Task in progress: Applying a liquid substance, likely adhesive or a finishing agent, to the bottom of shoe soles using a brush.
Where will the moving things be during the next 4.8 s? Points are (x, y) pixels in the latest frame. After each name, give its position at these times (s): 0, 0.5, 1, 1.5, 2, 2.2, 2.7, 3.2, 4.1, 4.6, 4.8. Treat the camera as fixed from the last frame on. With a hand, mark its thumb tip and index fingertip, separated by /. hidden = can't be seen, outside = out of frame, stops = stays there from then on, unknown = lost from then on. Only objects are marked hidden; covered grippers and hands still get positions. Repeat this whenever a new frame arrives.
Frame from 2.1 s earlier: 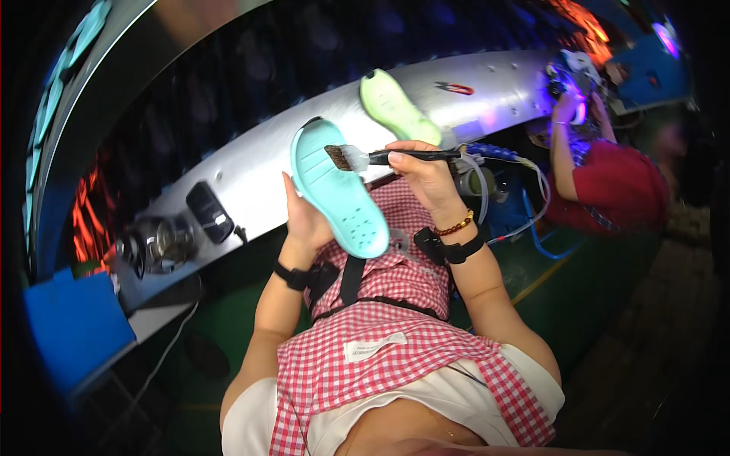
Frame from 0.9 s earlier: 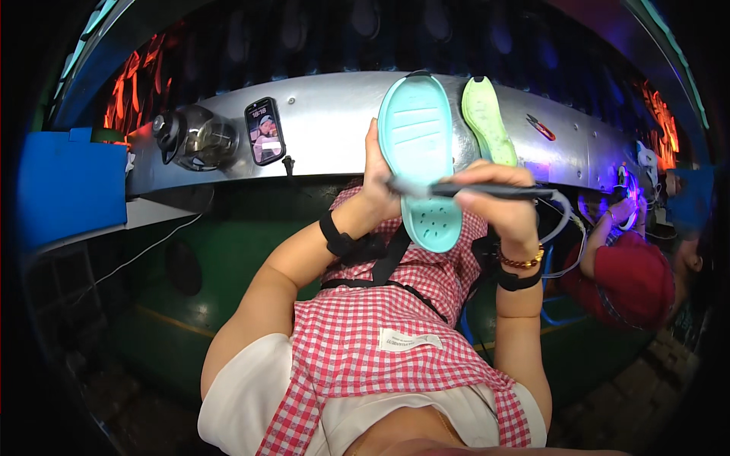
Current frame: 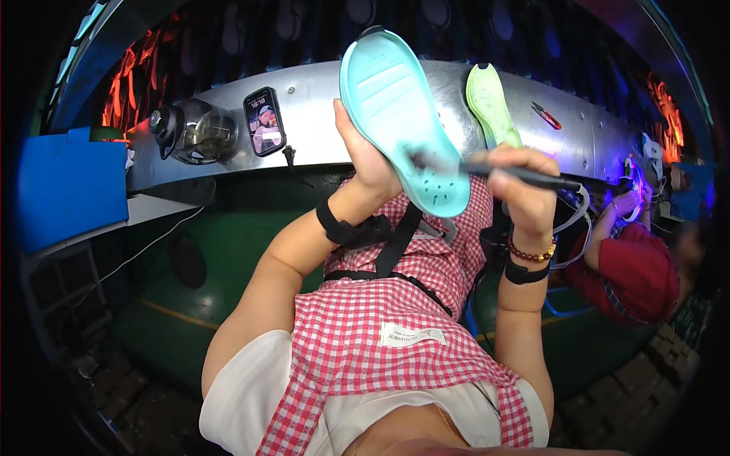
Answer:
black-handled glue brush: (490, 170) (486, 204) (486, 206) (493, 221) (491, 237) (501, 225) (516, 197) (483, 180) (470, 218) (469, 198) (469, 202)
turquoise shoe sole: (401, 123) (377, 113) (368, 102) (444, 100) (467, 172) (456, 173) (438, 155) (407, 145) (373, 109) (416, 89) (417, 90)
left hand: (333, 106)/(407, 85) (306, 105)/(396, 78) (268, 100)/(382, 46) (381, 108)/(431, 108) (424, 142)/(445, 159) (410, 136)/(431, 152) (353, 128)/(384, 140) (357, 95)/(439, 110) (281, 88)/(382, 59) (360, 97)/(425, 87) (358, 90)/(413, 81)
right hand: (491, 180)/(486, 157) (478, 208)/(475, 189) (474, 218)/(472, 198) (477, 225)/(473, 202) (486, 253)/(480, 238) (504, 237)/(497, 221) (510, 210)/(515, 193) (470, 183)/(469, 168) (459, 235)/(456, 214) (461, 202)/(460, 185) (456, 211)/(453, 192)

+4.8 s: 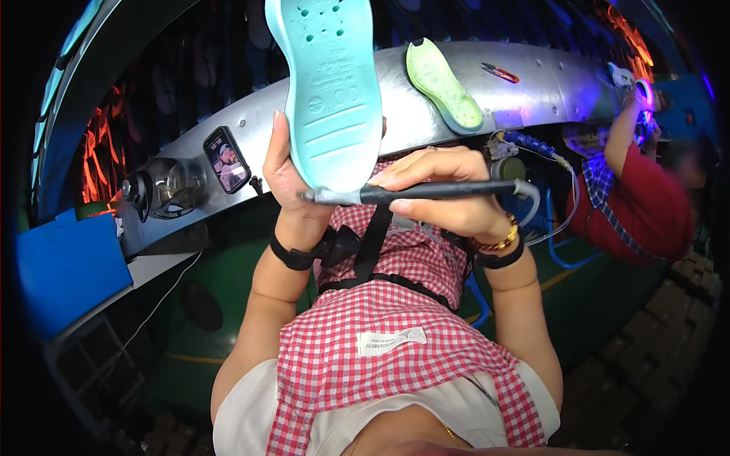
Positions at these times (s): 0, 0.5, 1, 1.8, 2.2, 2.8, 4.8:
black-handled glue brush: (408, 192) (430, 225) (445, 221) (415, 165) (422, 135) (482, 119) (487, 115)
turquoise shoe sole: (332, 93) (350, 93) (395, 162) (383, 134) (367, 122) outside hidden
left hand: (275, 115)/(326, 86) (288, 96)/(337, 84) (362, 142)/(383, 144) (339, 130)/(367, 119) (327, 129)/(359, 129) (107, 41)/outside outside
right hand: (398, 204)/(387, 186) (417, 237)/(409, 220) (443, 225)/(428, 217) (408, 171)/(397, 159) (418, 136)/(413, 126) (493, 120)/(480, 105) (484, 116)/(479, 105)

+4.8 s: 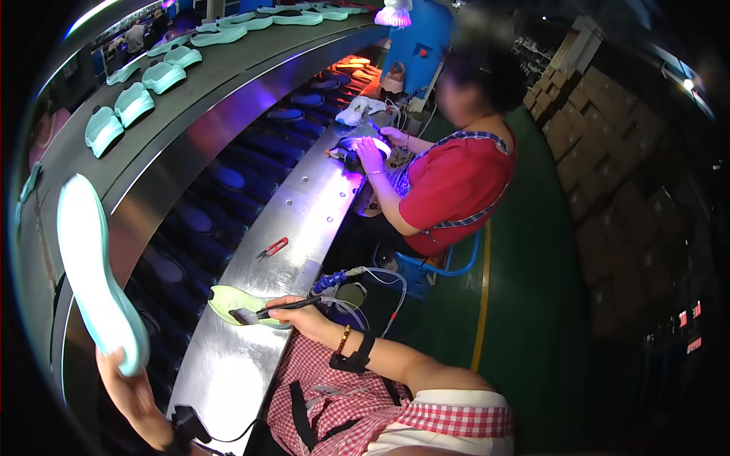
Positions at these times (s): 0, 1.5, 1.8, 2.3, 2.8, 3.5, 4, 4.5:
black-handled glue brush: (276, 309) (247, 343) (229, 340) (268, 378) (243, 365) (262, 373) (257, 389) (270, 397)
turquoise shoe sole: (98, 277) (237, 378) (238, 379) (219, 383) (226, 378) (189, 401) (192, 377) (243, 387)
left hand: (112, 350)/(107, 324) (207, 379)/(229, 352) (209, 382)/(227, 353) (192, 387)/(208, 360) (195, 391)/(206, 360) (175, 431)/(169, 379) (191, 402)/(203, 366) (221, 397)/(238, 387)
right hand: (274, 314)/(268, 308) (248, 345)/(240, 340) (227, 345)/(221, 339) (270, 388)/(260, 386) (243, 370)/(235, 364) (265, 385)/(253, 381) (259, 396)/(250, 393) (283, 406)/(268, 406)

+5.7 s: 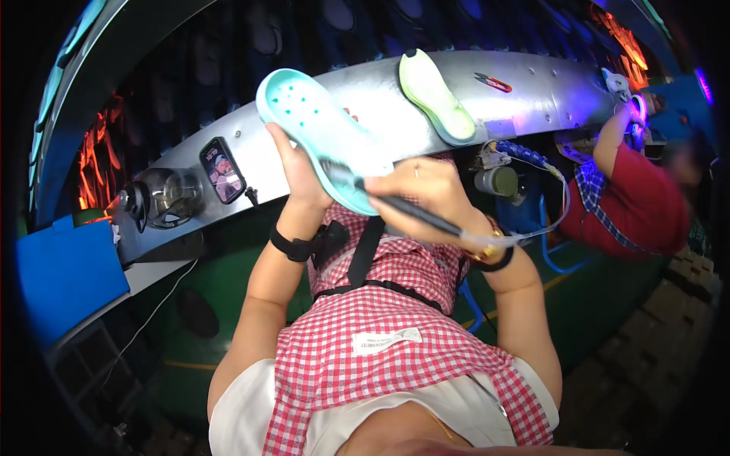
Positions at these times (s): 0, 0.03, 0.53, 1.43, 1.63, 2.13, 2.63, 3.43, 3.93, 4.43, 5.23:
black-handled glue brush: (394, 202) (396, 212) (415, 178) (405, 180) (412, 179) (423, 220) (435, 218) (404, 161) (436, 108) (467, 142) (475, 131)
turquoise shoe sole: (325, 141) (321, 141) (302, 136) (324, 97) (328, 90) (382, 135) (368, 164) (366, 131) (364, 135) outside hidden
left hand: (266, 126)/(334, 101) (260, 128)/(329, 101) (222, 142)/(294, 85) (262, 119)/(310, 87) (261, 113)/(304, 83) (324, 117)/(362, 115) (338, 142)/(364, 144) (318, 124)/(352, 120) (330, 135)/(358, 126) unknown
right hand: (389, 194)/(384, 175) (392, 210)/(385, 194) (404, 211)/(395, 190) (398, 187)/(387, 166) (402, 181)/(392, 159) (416, 232)/(405, 221) (442, 216)/(424, 210) (409, 172)/(392, 157) (415, 107)/(414, 91) (480, 143)/(465, 127) (483, 134)/(473, 123)

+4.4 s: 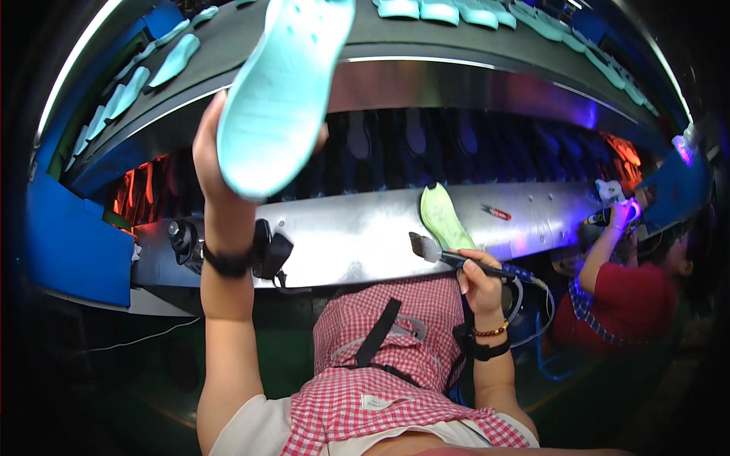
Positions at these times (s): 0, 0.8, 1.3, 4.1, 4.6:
black-handled glue brush: (462, 261) (470, 255) (471, 261) (467, 235) (472, 232)
left hand: (226, 101)/(288, 80) outside (413, 7)/outside outside outside
right hand: (470, 261)/(461, 250) (477, 256)/(470, 248) (473, 261)/(467, 252) (461, 235)/(455, 228) (468, 231)/(460, 223)

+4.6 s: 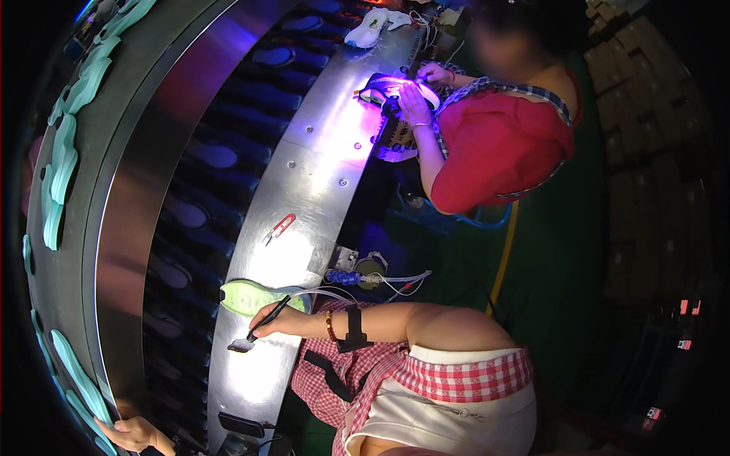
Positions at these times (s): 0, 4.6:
black-handled glue brush: (262, 324) (279, 288)
turquoise shoe sole: (80, 376) (97, 382)
left hand: (109, 421)/(91, 412) (131, 408)/(125, 414)
right hand: (258, 336)/(252, 330) (274, 294)/(270, 287)

